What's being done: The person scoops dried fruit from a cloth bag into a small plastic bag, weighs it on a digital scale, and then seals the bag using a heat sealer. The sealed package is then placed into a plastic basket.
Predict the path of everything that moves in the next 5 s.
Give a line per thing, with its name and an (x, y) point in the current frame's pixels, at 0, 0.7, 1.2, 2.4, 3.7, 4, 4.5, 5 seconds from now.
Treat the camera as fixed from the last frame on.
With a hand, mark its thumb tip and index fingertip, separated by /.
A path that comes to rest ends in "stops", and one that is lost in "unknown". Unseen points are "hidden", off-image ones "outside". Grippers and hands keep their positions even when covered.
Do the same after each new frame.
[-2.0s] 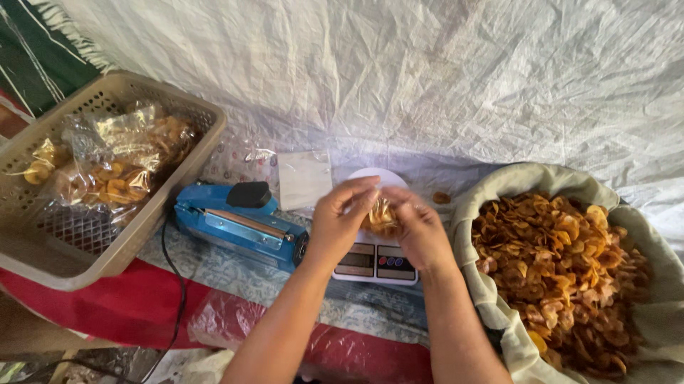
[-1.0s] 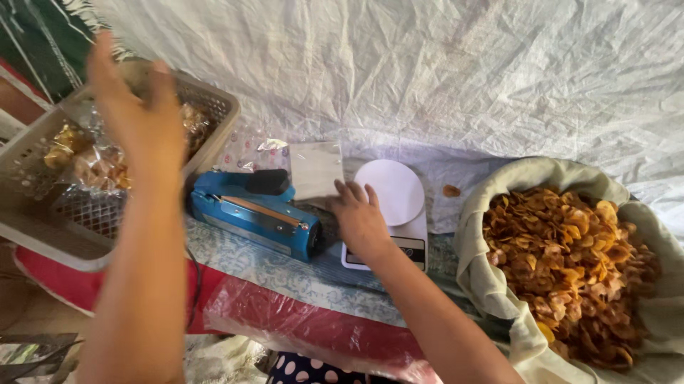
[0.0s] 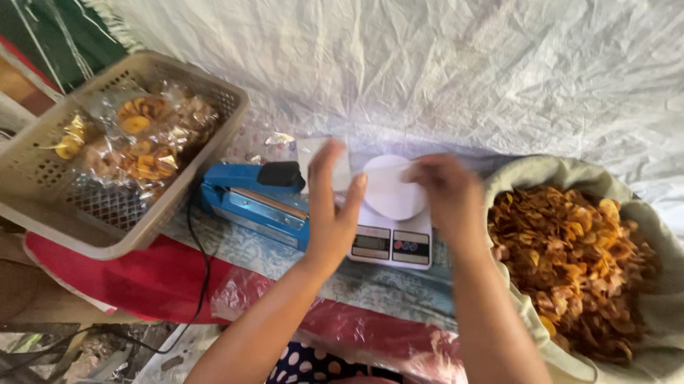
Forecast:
small clear plastic bag: (389, 179) (417, 197) (460, 221) (512, 192) (501, 195) (501, 196) (500, 199) (524, 210)
left hand: (360, 181)/(339, 150) (420, 208)/(420, 219) (449, 221)/(445, 229) (498, 189)/(515, 175) (491, 184)/(500, 175) (489, 187)/(499, 178) (488, 188)/(498, 179) (532, 201)/(529, 189)
right hand: (418, 176)/(417, 167) (507, 202)/(519, 191) (456, 229)/(463, 218) (642, 216)/(641, 207) (573, 237)/(567, 217) (624, 233)/(622, 220) (610, 223)/(600, 209) (568, 193)/(556, 176)

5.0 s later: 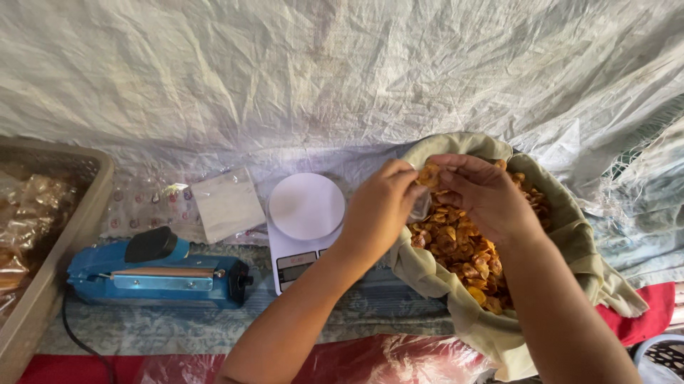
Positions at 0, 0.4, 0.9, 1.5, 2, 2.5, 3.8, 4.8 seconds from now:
left hand: (421, 193)/(416, 181) (417, 179)/(419, 170) (417, 206)/(421, 185) (411, 205)/(417, 189) (417, 192)/(417, 188) (433, 199)/(433, 191) (418, 212)/(423, 176) (430, 192)/(431, 178)
right hand: (450, 174)/(437, 161) (434, 184)/(423, 166) (434, 192)/(430, 163) (433, 197)/(429, 166) (457, 182)/(446, 165) (449, 203)/(437, 187) (434, 199)/(425, 182) (455, 180)/(443, 172)

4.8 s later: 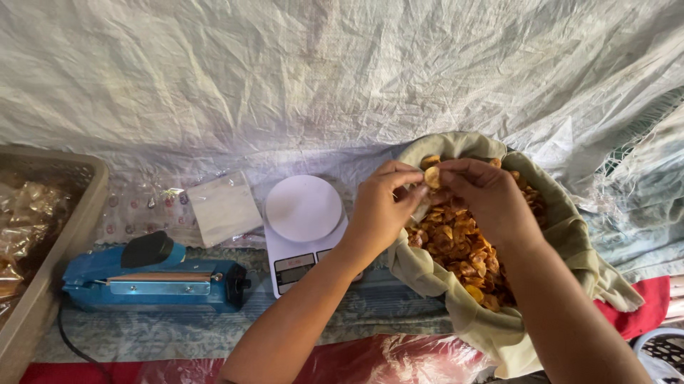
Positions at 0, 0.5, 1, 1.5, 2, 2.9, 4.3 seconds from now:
small clear plastic bag: (419, 204) (409, 195) (420, 202) (414, 208) (389, 169) (405, 194) (401, 193)
left hand: (426, 190)/(426, 177) (412, 177)/(412, 167) (422, 188)/(430, 171) (411, 198)/(426, 169) (383, 181)/(390, 155) (401, 205)/(403, 174) (402, 202)/(400, 173)
right hand: (450, 178)/(438, 170) (422, 195)/(409, 176) (441, 190)/(434, 174) (425, 195)/(420, 180) (437, 163)/(427, 147) (445, 187)/(440, 174) (418, 182)/(410, 172)

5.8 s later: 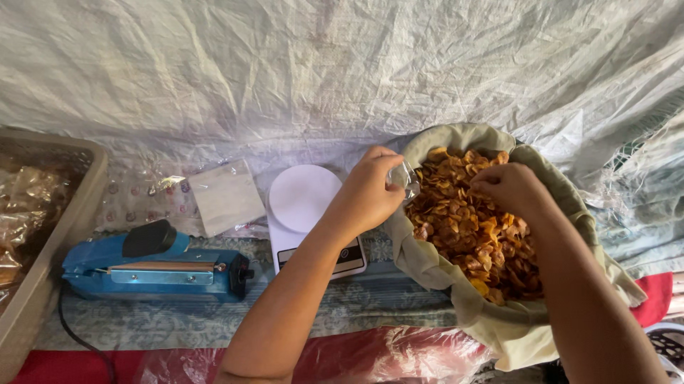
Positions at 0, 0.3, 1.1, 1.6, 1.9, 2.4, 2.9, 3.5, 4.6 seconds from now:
left hand: (399, 187)/(403, 158) (414, 198)/(407, 166) (400, 191)/(406, 162) (404, 193)/(410, 165) (403, 192)/(410, 164) (414, 197)/(408, 163) (403, 197)/(406, 166) (401, 196)/(406, 163) (398, 188)/(403, 157)
right hand: (474, 187)/(474, 183) (462, 176)/(458, 166) (468, 193)/(470, 189) (467, 185)/(470, 183) (454, 205)/(455, 199) (430, 170)/(428, 161) (456, 189)/(459, 184) (447, 190)/(448, 181) (465, 204)/(479, 200)

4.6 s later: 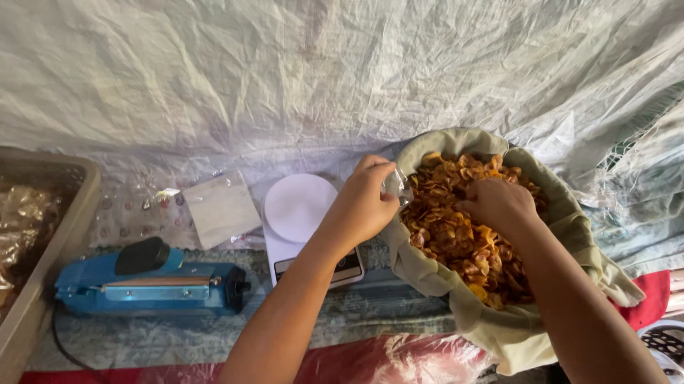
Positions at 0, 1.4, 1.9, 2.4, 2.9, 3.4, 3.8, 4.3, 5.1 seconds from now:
left hand: (390, 197)/(393, 165) (400, 204)/(405, 173) (394, 201)/(397, 167) (394, 201)/(399, 167) (399, 207)/(397, 171) (386, 192)/(386, 161) (396, 200)/(399, 170) (411, 202)/(397, 170) (400, 205)/(397, 167)
right hand: (459, 209)/(473, 204) (459, 190)/(460, 186) (441, 195)/(446, 201) (446, 209)/(438, 202) (435, 183)/(425, 174) (429, 186)/(424, 175) (440, 199)/(438, 193) (414, 184)/(410, 174) (432, 182)/(426, 172)

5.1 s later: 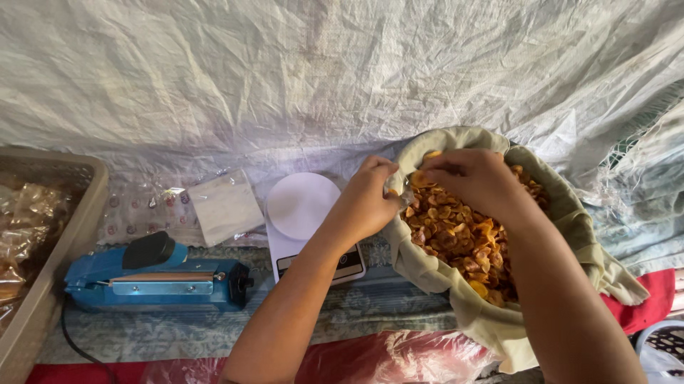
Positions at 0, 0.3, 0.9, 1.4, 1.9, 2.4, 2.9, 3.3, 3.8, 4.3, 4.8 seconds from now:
left hand: (400, 200)/(398, 163) (393, 190)/(394, 160) (404, 201)/(401, 168) (391, 186)/(392, 156) (391, 194)/(393, 163) (391, 193)/(393, 160) (393, 199)/(395, 165) (394, 192)/(396, 163) (402, 204)/(405, 172) (397, 195)/(401, 162) (394, 194)/(396, 162)
right hand: (432, 177)/(426, 168) (430, 184)/(428, 176) (433, 175)/(431, 161) (431, 213)/(431, 202) (432, 209)/(432, 205) (426, 204)/(422, 196) (428, 179)/(421, 163) (468, 237)/(462, 234) (452, 204)/(448, 197) (451, 178)/(451, 168) (463, 208)/(458, 199)

